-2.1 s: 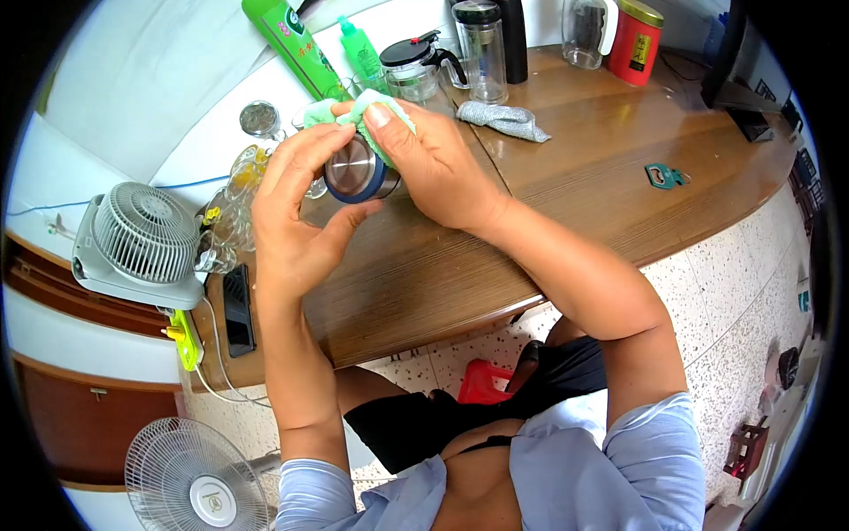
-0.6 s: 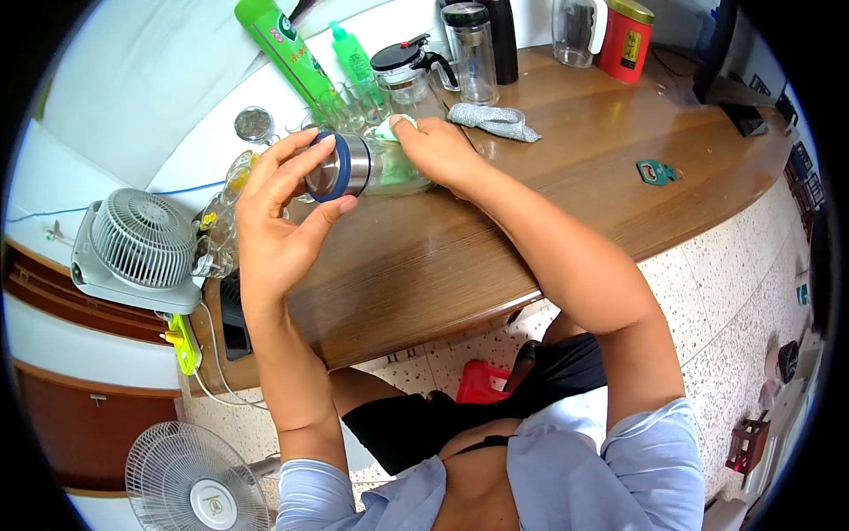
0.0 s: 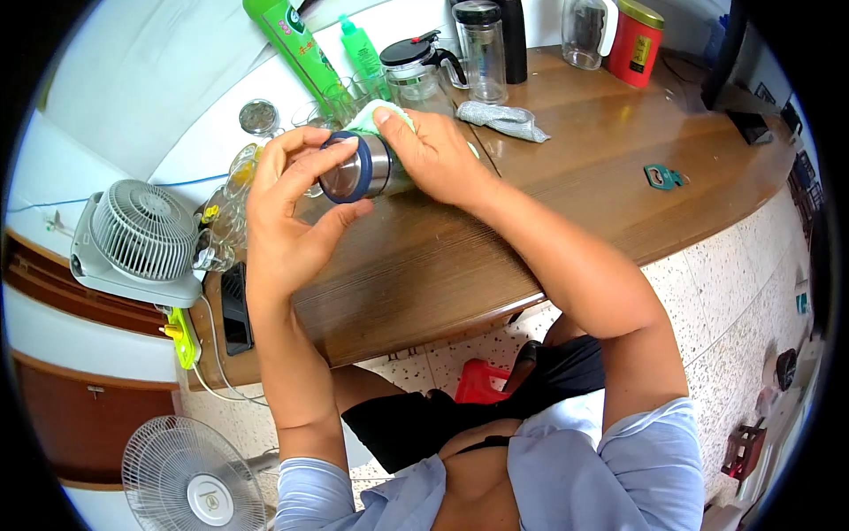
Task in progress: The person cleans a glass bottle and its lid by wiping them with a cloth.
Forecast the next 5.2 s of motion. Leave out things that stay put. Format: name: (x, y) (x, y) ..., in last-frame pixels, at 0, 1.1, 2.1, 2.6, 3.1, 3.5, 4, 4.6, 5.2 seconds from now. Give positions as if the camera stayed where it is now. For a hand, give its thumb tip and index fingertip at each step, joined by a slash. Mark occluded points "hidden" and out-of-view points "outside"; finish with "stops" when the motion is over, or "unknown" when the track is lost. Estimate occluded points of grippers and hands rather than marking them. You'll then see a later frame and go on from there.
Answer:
clear glass bottle with blue-rimmed steel lid: (385, 166) (374, 168) (374, 162) (348, 172) (320, 197) (292, 190) (305, 191) (328, 214) (342, 217)
light green cloth: (387, 127) (375, 125) (386, 135) (376, 146) (405, 179) (417, 203) (400, 217) (363, 184) (422, 213)
left hand: (358, 209)/(352, 144) (364, 194)/(326, 115) (361, 189)/(330, 119) (330, 168)/(296, 114) (297, 148)/(270, 152) (308, 158)/(262, 150) (321, 171)/(275, 156) (360, 190)/(285, 124) (369, 190)/(310, 135)
right hand: (380, 114)/(384, 143) (370, 118)/(361, 137) (382, 114)/(375, 140) (373, 129)/(370, 160) (382, 138)/(368, 160) (383, 134)/(373, 162) (356, 160)/(382, 166) (348, 125)/(318, 111) (373, 136)/(364, 137)

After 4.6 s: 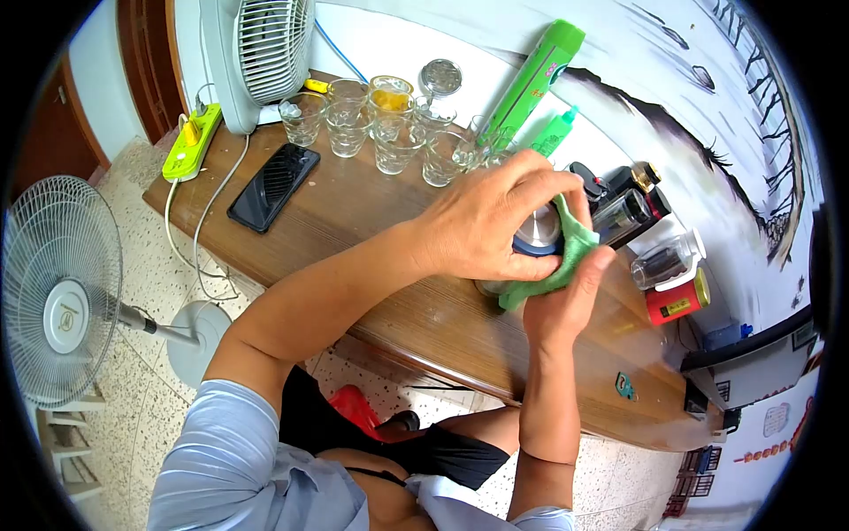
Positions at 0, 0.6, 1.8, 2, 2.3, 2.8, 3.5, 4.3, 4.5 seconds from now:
clear glass bottle with blue-rimmed steel lid: (520, 250) (509, 253) (494, 257) stops
light green cloth: (560, 263) (513, 288) hidden hidden hidden hidden (493, 293) (520, 279) (505, 278)
left hand: (550, 261)/(577, 185) (545, 262)/(557, 194) (543, 250)/(551, 222) (543, 255)/(551, 224) (542, 249)/(551, 219) (540, 245)/(549, 212) (551, 248)/(549, 225) (549, 246)/(554, 231) (533, 221)/(556, 207)
right hand: (616, 249)/(570, 186) (546, 219)/(529, 205) (572, 229)/(538, 206) (521, 228)/(502, 215) (565, 221)/(547, 206) (518, 222)/(498, 211) (529, 220)/(504, 211) (541, 233)/(525, 215) (517, 233)/(499, 226)

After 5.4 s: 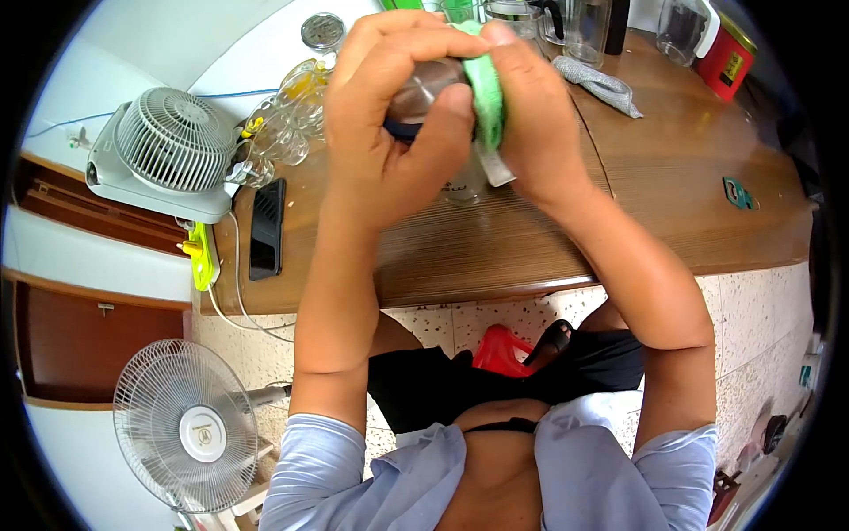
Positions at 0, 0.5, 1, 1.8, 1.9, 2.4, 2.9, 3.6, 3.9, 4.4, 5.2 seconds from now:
clear glass bottle with blue-rimmed steel lid: (444, 139) (424, 149) (430, 156) (441, 149) (443, 144) (446, 144) (411, 100) (447, 65) (454, 67) (436, 68) (442, 102)
light green cloth: (486, 96) (445, 145) (447, 135) (466, 158) (472, 147) (470, 99) (401, 60) (398, 97) (416, 113) (419, 129) (397, 157)
left hand: (458, 81)/(473, 43) (391, 79)/(426, 55) (437, 66)/(433, 53) (419, 53)/outside (439, 62)/(423, 6) (449, 74)/(451, 37) (340, 29)/(365, 32) (349, 49)/(372, 19) (408, 43)/(385, 24) (388, 25)/(349, 20) (318, 21)/(365, 17)
right hand: (495, 30)/(441, 49) (439, 97)/(431, 135) (451, 65)/(425, 104) (435, 87)/(411, 110) (453, 61)/(423, 75) (435, 59)/(439, 30) (408, 149)/(441, 56) (446, 112)/(483, 34) (440, 114)/(471, 37) (447, 133)/(459, 25) (419, 153)/(439, 86)

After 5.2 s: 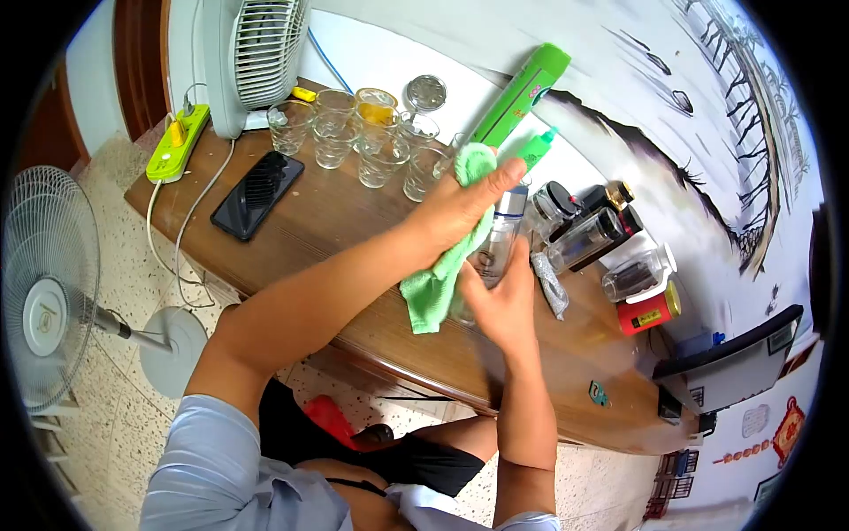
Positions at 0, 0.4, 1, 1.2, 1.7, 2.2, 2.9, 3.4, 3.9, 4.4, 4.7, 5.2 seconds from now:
clear glass bottle with blue-rimmed steel lid: (492, 248) (503, 239) (490, 259) (485, 252) (490, 251) (486, 250) (520, 245) (518, 244) (516, 237) (510, 265) (498, 237) (500, 227)
light green cloth: (448, 259) (449, 259) (448, 259) (434, 264) (434, 270) (427, 273) (460, 263) (482, 245) (481, 267) (461, 238) (458, 226) (457, 202)
left hand: (521, 166)/(503, 157) (515, 180)/(484, 182) (472, 130)/(504, 178) (464, 139)/(444, 157) (479, 159)/(447, 150) (460, 166)/(476, 206) (487, 194)/(500, 221) (504, 194)/(508, 168) (526, 213)/(523, 205) (503, 164)/(523, 195) (494, 161)/(490, 159) (486, 145)/(507, 157)
right hand: (456, 265)/(493, 235) (468, 258)/(533, 224) (493, 262)/(476, 244) (479, 260)/(475, 239) (479, 253)/(483, 240) (486, 248)/(478, 237) (531, 238)/(508, 234) (510, 244)/(515, 231) (483, 260)/(535, 234) (548, 255)/(468, 248) (486, 270)/(510, 219) (549, 243)/(481, 226)

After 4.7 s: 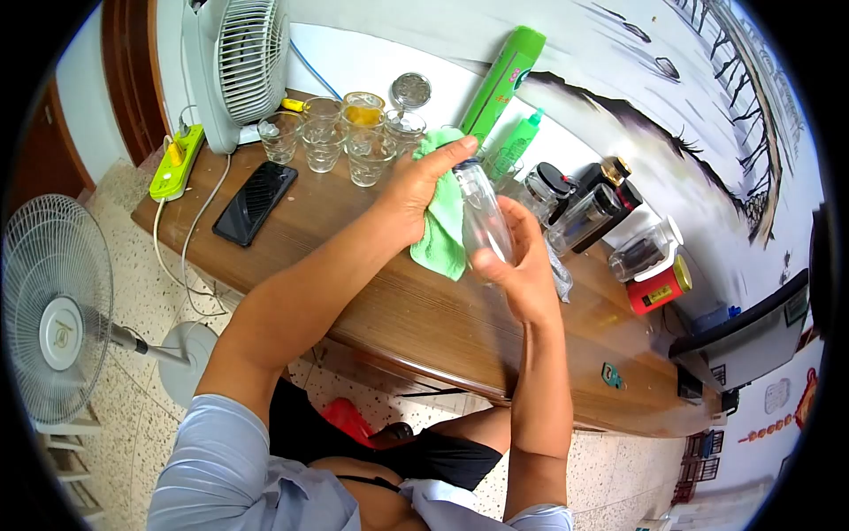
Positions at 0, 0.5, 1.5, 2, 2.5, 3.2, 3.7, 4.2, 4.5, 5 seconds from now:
clear glass bottle with blue-rimmed steel lid: (484, 219) (481, 208) (469, 197) (476, 203) (479, 188) (496, 187) (465, 196) (474, 189) (508, 209) (563, 248)
light green cloth: (443, 212) (434, 187) (422, 191) (429, 197) (455, 234) (464, 251) (424, 198) (458, 227) (462, 239) (485, 287)
left hand: (471, 145)/(469, 145) (453, 128)/(481, 139) (443, 111)/(452, 122) (423, 125)/(488, 128) (486, 160)/(496, 167) (504, 207)/(513, 188) (426, 109)/(471, 136) (463, 163)/(505, 173) (517, 251)/(507, 189) (526, 308)/(527, 264)
right hand: (472, 253)/(496, 202) (534, 219)/(464, 210) (446, 250)/(503, 195) (529, 217)/(455, 224) (476, 238)/(524, 192) (516, 215)/(494, 211) (437, 252)/(500, 206) (505, 220)/(471, 227) (503, 230)/(561, 192) (602, 228)/(587, 201)

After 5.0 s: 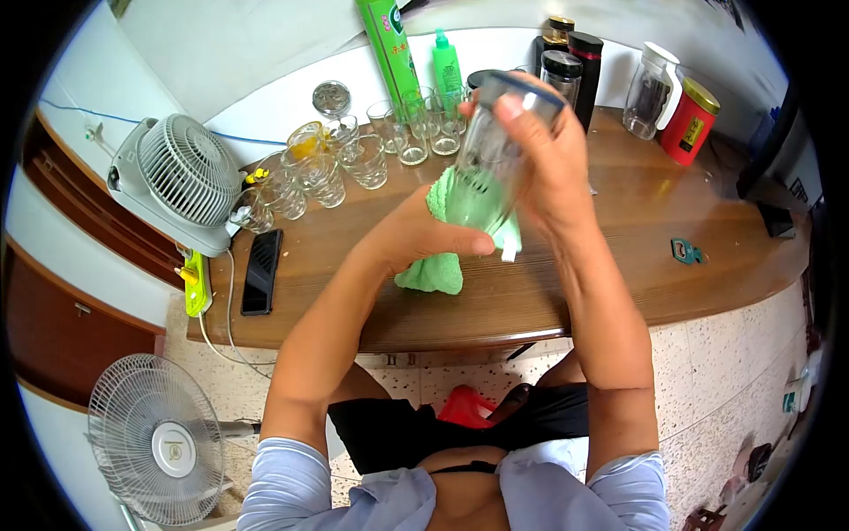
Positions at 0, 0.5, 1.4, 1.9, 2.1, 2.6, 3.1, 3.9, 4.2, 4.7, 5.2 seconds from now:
clear glass bottle with blue-rimmed steel lid: (494, 153) (452, 218) (507, 167) (488, 191) (487, 190) (484, 192) (479, 198) (430, 221) (422, 436) (461, 482) (477, 468)
light green cloth: (454, 239) (429, 260) (450, 268) (450, 268) (450, 268) (450, 268) (450, 268) (410, 301) (403, 377) (426, 444) (443, 458)
left hand: (495, 241)/(496, 187) (382, 138)/(455, 150) (432, 253)/(416, 207) (275, 273)/(243, 255) (276, 272)/(242, 255) (275, 267)/(239, 251) (392, 277)/(365, 232) (392, 291)/(377, 254) (380, 353)/(433, 334) (410, 418)/(454, 387) (427, 458)/(423, 395)
right hand: (504, 102)/(496, 84) (419, 179)/(443, 132) (511, 104)/(514, 89) (471, 124)/(482, 114) (467, 132)/(479, 113) (460, 136)/(482, 111) (446, 147)/(476, 113) (412, 175)/(449, 129) (425, 469)/(463, 311) (455, 501)/(509, 407) (452, 480)/(510, 413)

